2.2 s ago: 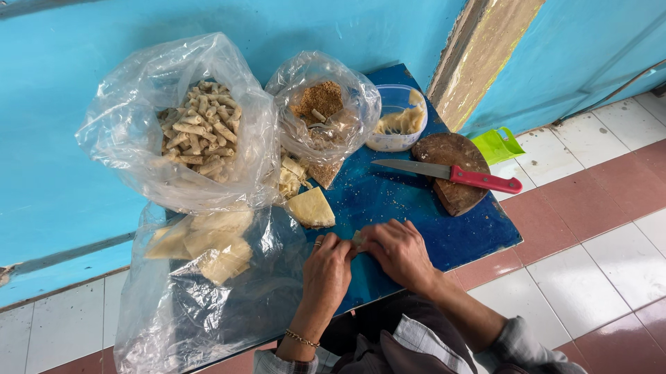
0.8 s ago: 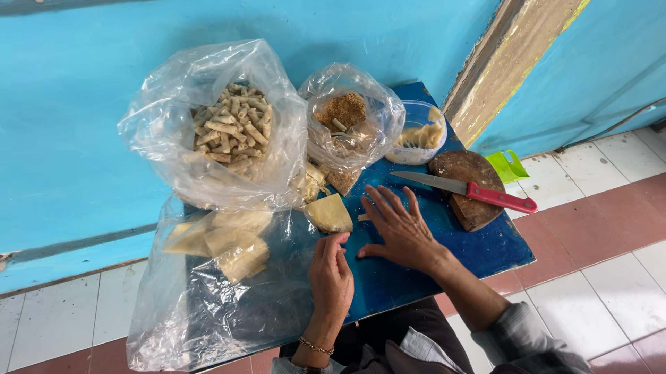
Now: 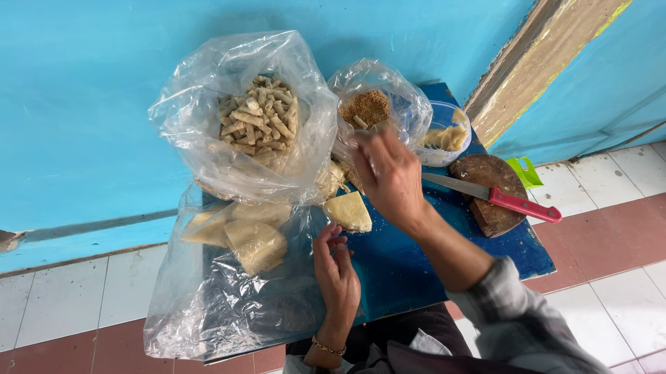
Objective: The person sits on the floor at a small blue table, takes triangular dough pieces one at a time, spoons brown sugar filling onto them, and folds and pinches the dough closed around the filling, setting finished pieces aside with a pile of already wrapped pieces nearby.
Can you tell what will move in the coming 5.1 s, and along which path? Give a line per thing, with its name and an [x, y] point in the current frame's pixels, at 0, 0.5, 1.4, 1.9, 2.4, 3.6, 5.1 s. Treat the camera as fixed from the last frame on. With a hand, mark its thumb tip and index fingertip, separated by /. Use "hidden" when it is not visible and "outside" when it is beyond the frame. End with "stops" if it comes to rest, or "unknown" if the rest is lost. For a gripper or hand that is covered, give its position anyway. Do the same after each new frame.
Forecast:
small rolled dough piece: [325, 179] [232, 131] stops
triangular dough wrapper: hidden [337, 207] [382, 203] [397, 258] stops
small pale plastic spoon: hidden hidden hidden hidden hidden [363, 134] [366, 118]
left hand: [341, 243]/[339, 224] [334, 239]/[334, 226] [353, 243]/[351, 219] [372, 281]/[374, 261] [373, 284]/[372, 262] [375, 282]/[374, 262] [378, 281]/[377, 261]
right hand: [353, 146]/[353, 138] [344, 218]/[345, 209] [399, 219]/[393, 211] [418, 224]/[410, 207] [430, 167]/[431, 157] [417, 254]/[387, 237] [377, 117]/[377, 117]

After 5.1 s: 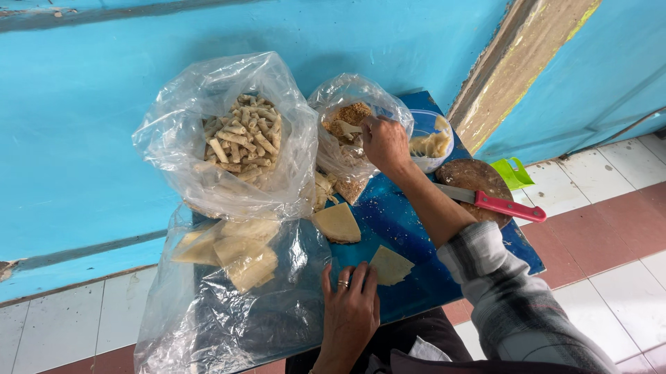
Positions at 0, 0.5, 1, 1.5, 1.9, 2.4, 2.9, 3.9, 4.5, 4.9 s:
triangular dough wrapper: [390, 266] [390, 266] [390, 266] [385, 265] [385, 264] [385, 265] [385, 266] [385, 266] [382, 265] [378, 259]
small pale plastic spoon: [353, 129] [351, 136] [379, 174] [394, 258] [392, 265] [395, 258] [382, 216] [357, 138] stops
left hand: [374, 291]/[371, 270] [372, 289]/[370, 270] [367, 284]/[367, 270] [367, 276]/[362, 247] [366, 275]/[363, 260] [369, 283]/[369, 270] [365, 278]/[357, 276] [358, 273]/[355, 273] [376, 286]/[374, 275] [370, 270]/[367, 269]
right hand: [364, 127]/[364, 127] [372, 133]/[368, 130] [409, 178]/[405, 181] [423, 265]/[412, 256] [425, 284]/[414, 265] [435, 267]/[422, 257] [354, 136]/[346, 121] [396, 263]/[402, 260] [389, 288]/[387, 267] [378, 271]/[378, 265]

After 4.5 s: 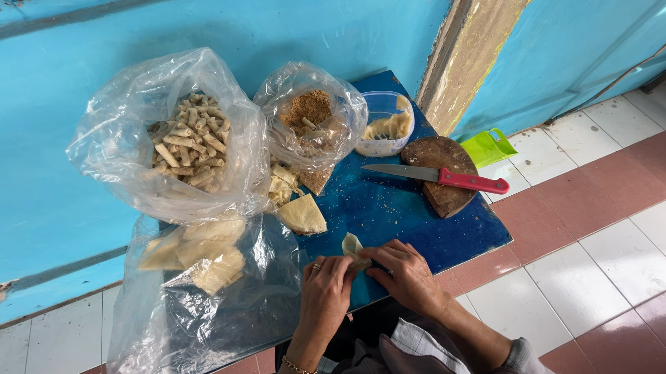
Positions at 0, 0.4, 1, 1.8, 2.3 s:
left hand: [355, 273]/[352, 262] [348, 257]/[345, 257] [349, 256]/[346, 252] [346, 255]/[347, 249] [346, 252]/[344, 242]
right hand: [368, 273]/[363, 253] [356, 258]/[356, 251] [357, 259]/[353, 252] [352, 251]/[356, 245] [355, 250]/[356, 245]

